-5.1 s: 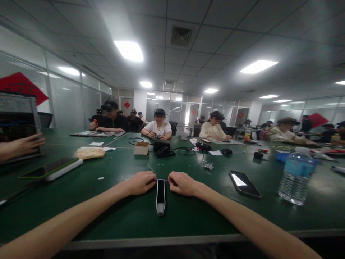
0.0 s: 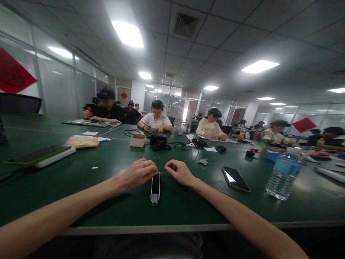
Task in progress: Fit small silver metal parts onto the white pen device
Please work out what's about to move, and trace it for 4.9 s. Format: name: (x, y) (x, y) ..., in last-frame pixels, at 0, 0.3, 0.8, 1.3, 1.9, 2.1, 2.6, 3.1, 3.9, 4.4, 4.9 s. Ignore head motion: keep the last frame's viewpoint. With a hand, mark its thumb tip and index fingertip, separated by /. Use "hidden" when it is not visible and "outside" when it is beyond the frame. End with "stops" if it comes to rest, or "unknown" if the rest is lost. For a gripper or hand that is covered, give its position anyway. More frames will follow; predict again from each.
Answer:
white pen device with black face: (155, 189) (155, 189) (155, 189) (155, 189) (155, 189) (154, 189) (155, 188) (155, 189) (151, 191) (145, 193) (143, 194)
small silver metal part: hidden (162, 172) (162, 173) (162, 173) (161, 173) (161, 173) (161, 172) (162, 173) (161, 173) (161, 178) (160, 180)
left hand: (156, 172)/(156, 172) (150, 169)/(152, 168) (149, 173)/(151, 173) (149, 173)/(151, 173) (149, 174)/(151, 174) (149, 174)/(151, 174) (149, 174)/(151, 174) (149, 174)/(152, 174) (151, 175)/(152, 176) (151, 176)/(153, 180) (151, 177)/(152, 181)
right hand: (165, 168)/(165, 169) (165, 171)/(164, 172) (167, 175)/(165, 175) (167, 175)/(164, 174) (164, 176)/(163, 174) (164, 175)/(163, 174) (164, 174)/(162, 173) (164, 174)/(161, 174) (164, 174)/(162, 172) (164, 182)/(162, 179) (162, 183)/(160, 183)

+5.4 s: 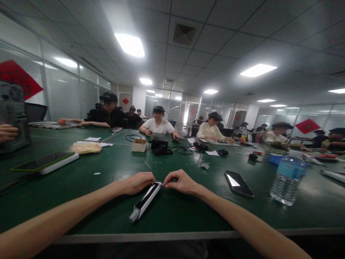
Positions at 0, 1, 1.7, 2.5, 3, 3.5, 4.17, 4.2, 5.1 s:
white pen device with black face: (147, 201) (160, 201) stops
right hand: (165, 188)/(164, 187) (166, 185)/(164, 184) (166, 187)/(165, 184) (167, 187)/(167, 184) (168, 187)/(167, 184) (167, 187)/(166, 184) (167, 188)/(166, 184) (168, 188)/(166, 183) (206, 167)/(203, 165)

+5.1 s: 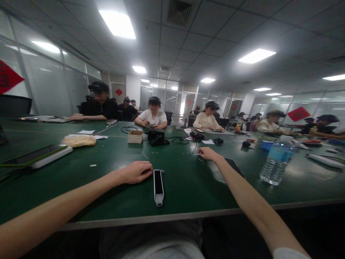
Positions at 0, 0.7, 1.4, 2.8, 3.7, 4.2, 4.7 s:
right hand: (202, 155)/(199, 154) (205, 154)/(204, 153) (198, 155)/(196, 155) (170, 159)/(170, 159) (160, 173)/(159, 173) stops

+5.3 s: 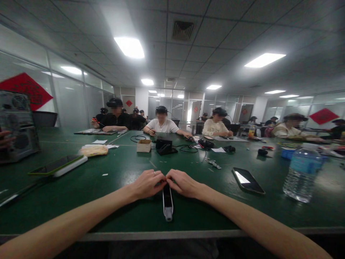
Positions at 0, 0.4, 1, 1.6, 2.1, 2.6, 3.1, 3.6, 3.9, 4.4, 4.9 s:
left hand: (164, 182)/(163, 182) (156, 179)/(156, 181) (155, 184)/(154, 186) (157, 184)/(155, 186) (157, 184)/(155, 186) (159, 184)/(159, 186) stops
right hand: (168, 182)/(167, 183) (169, 177)/(167, 175) (174, 185)/(176, 186) (174, 186)/(176, 186) (174, 186)/(177, 186) (173, 185)/(175, 185) (193, 165)/(192, 165) (209, 164)/(204, 160) (206, 163)/(202, 162) (203, 163)/(204, 164) (179, 178)/(178, 178)

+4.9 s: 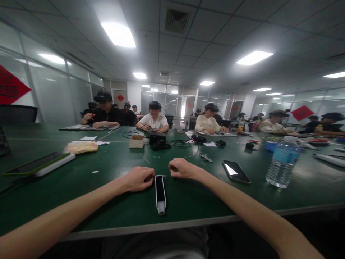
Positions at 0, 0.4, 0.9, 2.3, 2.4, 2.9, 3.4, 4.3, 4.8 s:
small silver metal part: (170, 168) (166, 174) stops
right hand: (172, 172)/(171, 172) (170, 177)/(168, 177) (170, 176)/(167, 176) (167, 179)/(166, 178) stops

